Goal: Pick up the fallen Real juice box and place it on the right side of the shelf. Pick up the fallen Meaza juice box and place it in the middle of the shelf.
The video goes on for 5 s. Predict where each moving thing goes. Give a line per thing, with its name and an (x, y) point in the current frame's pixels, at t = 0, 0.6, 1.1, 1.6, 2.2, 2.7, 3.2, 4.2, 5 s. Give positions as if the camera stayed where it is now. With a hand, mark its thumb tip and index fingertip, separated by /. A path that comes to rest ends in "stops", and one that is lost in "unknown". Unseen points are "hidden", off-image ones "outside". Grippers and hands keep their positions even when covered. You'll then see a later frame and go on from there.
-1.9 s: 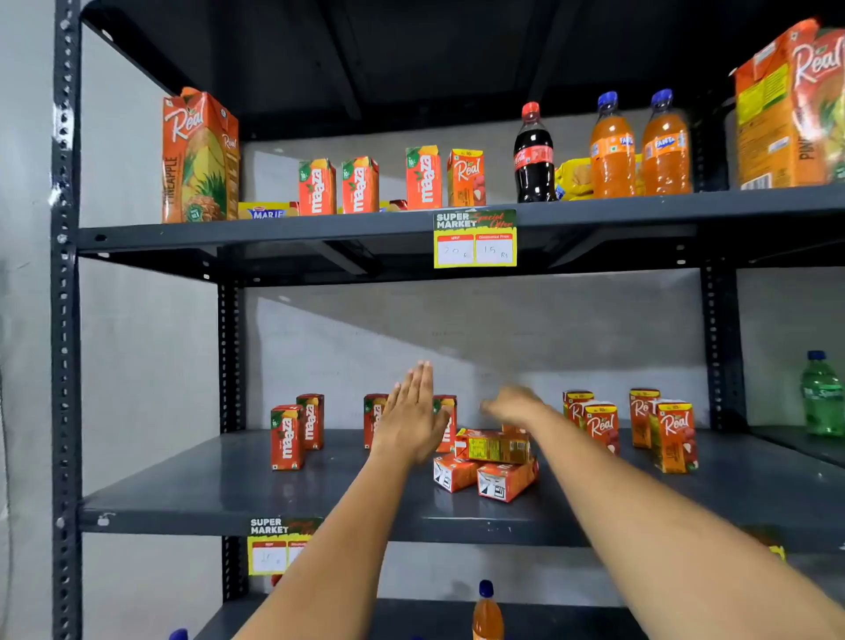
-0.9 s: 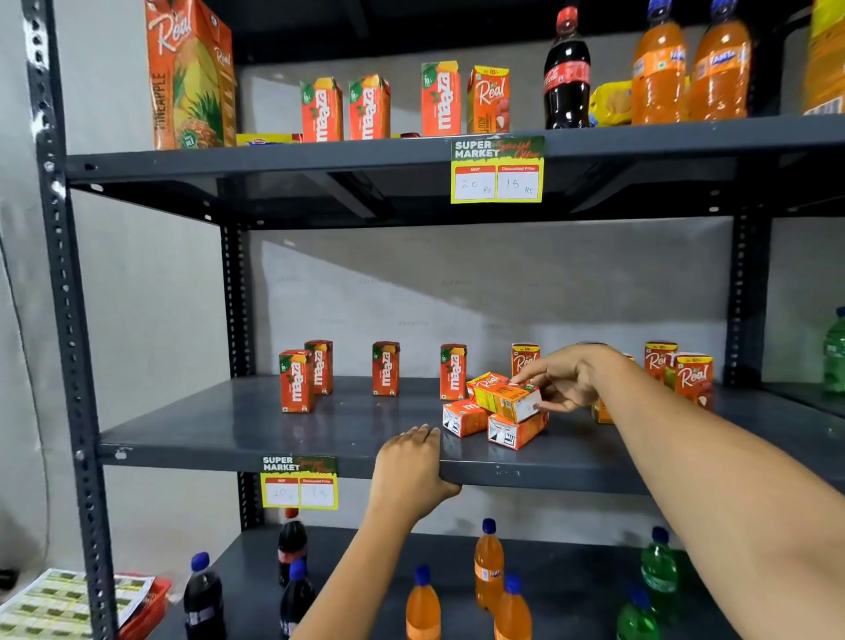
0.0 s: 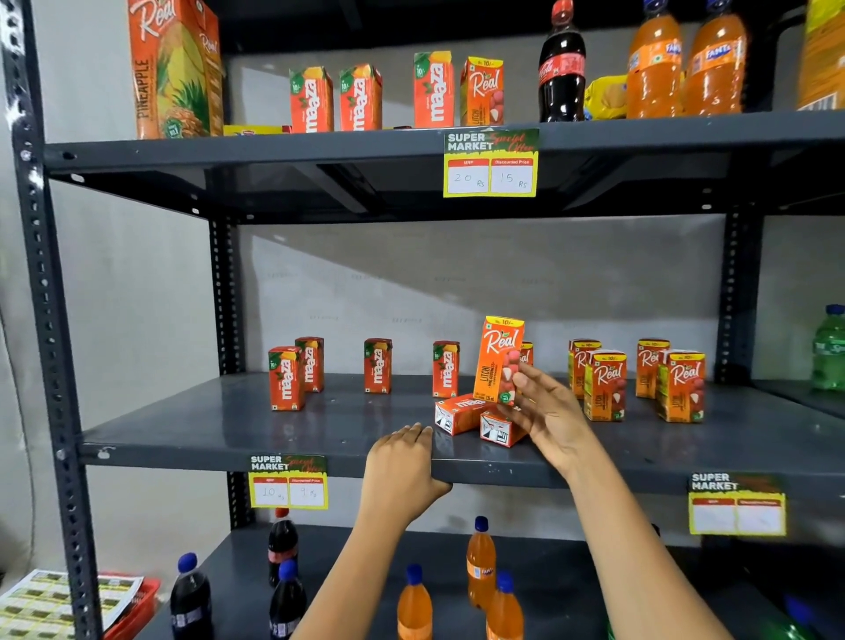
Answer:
small orange Real juice box: (499, 359) (551, 366) (533, 383) (496, 381) stops
small red Maaza juice box: (503, 426) (503, 426) (503, 426) (498, 417) (474, 407) (480, 367) (444, 351) (342, 379) (342, 379)
small red Maaza juice box: (461, 413) (461, 413) (461, 413) (461, 413) (461, 413) (461, 413) (461, 413) (388, 410) (398, 362)
left hand: (453, 472)/(431, 421) (449, 465)/(429, 417) (454, 467)/(434, 419) (452, 466)/(432, 422) (450, 475)/(431, 430) (449, 466)/(432, 419) (392, 472)/(387, 421) (407, 471)/(392, 418) (430, 470)/(413, 422)
right hand: (511, 379)/(507, 364) (564, 373)/(562, 360) (542, 393)/(542, 389) (485, 402)/(510, 405) (483, 402)/(488, 400) (500, 371)/(497, 359) (461, 357)/(461, 346) (400, 410)/(431, 405) (452, 362)/(448, 365)

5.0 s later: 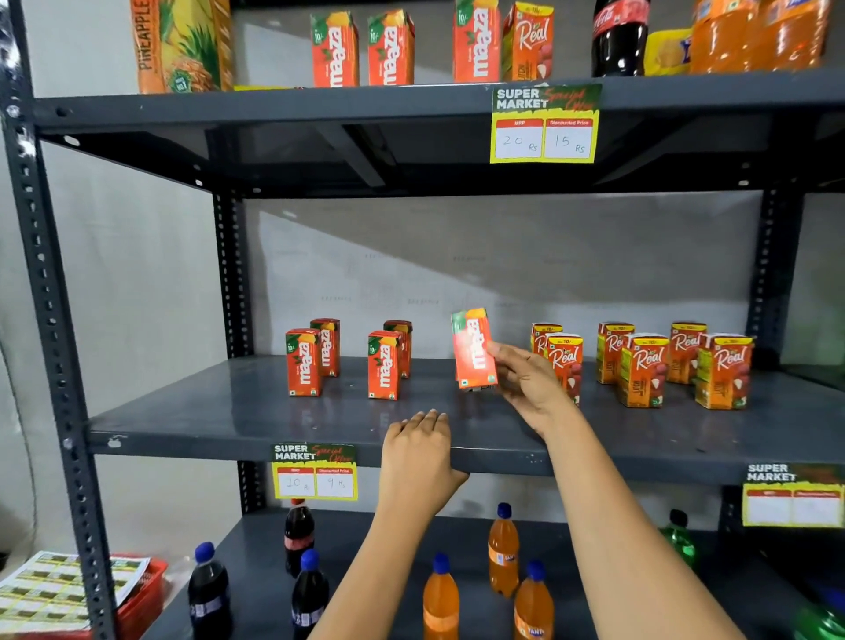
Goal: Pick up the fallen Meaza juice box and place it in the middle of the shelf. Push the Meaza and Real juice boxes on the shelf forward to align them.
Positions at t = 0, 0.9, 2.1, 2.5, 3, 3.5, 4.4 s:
small red Maaza juice box: (474, 348) (480, 354) (477, 363) (468, 367) (471, 371) (472, 362) (477, 363)
left hand: (463, 460)/(443, 410) (468, 465)/(448, 418) (409, 390)/(369, 379) (403, 392)/(371, 385) (406, 398)/(373, 389) (400, 387)/(370, 379) (405, 385)/(377, 382)
right hand: (487, 347)/(481, 349) (491, 350)/(488, 349) (456, 393)/(503, 382) (448, 396)/(491, 387) (448, 402)/(496, 394) (453, 391)/(491, 385) (455, 392)/(493, 385)

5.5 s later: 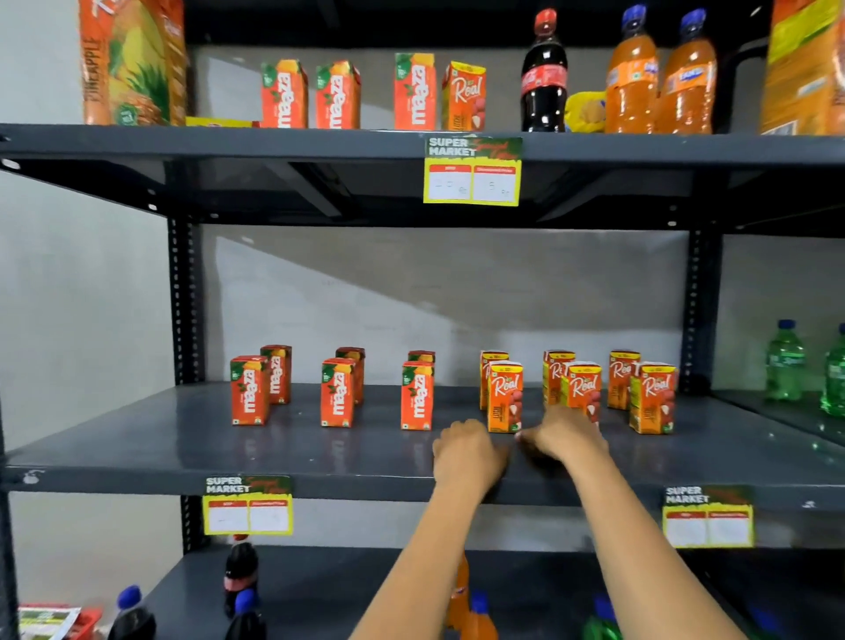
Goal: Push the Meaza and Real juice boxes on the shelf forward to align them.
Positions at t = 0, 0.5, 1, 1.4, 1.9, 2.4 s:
small orange Real juice box: (504, 397) (556, 394) (566, 402) (578, 394) (568, 381) (564, 400)
small orange Real juice box: (581, 395) (635, 395) (650, 405) (656, 396) (650, 385) (647, 402)
left hand: (499, 444)/(470, 438) (546, 428)/(501, 417) (546, 431)/(503, 423) (567, 431)/(513, 423) (549, 414)/(507, 408) (543, 429)/(504, 425)
right hand: (516, 432)/(546, 427) (581, 425)/(622, 425) (595, 436)/(628, 436) (600, 430)/(633, 428) (594, 416)/(631, 415) (592, 433)/(628, 430)

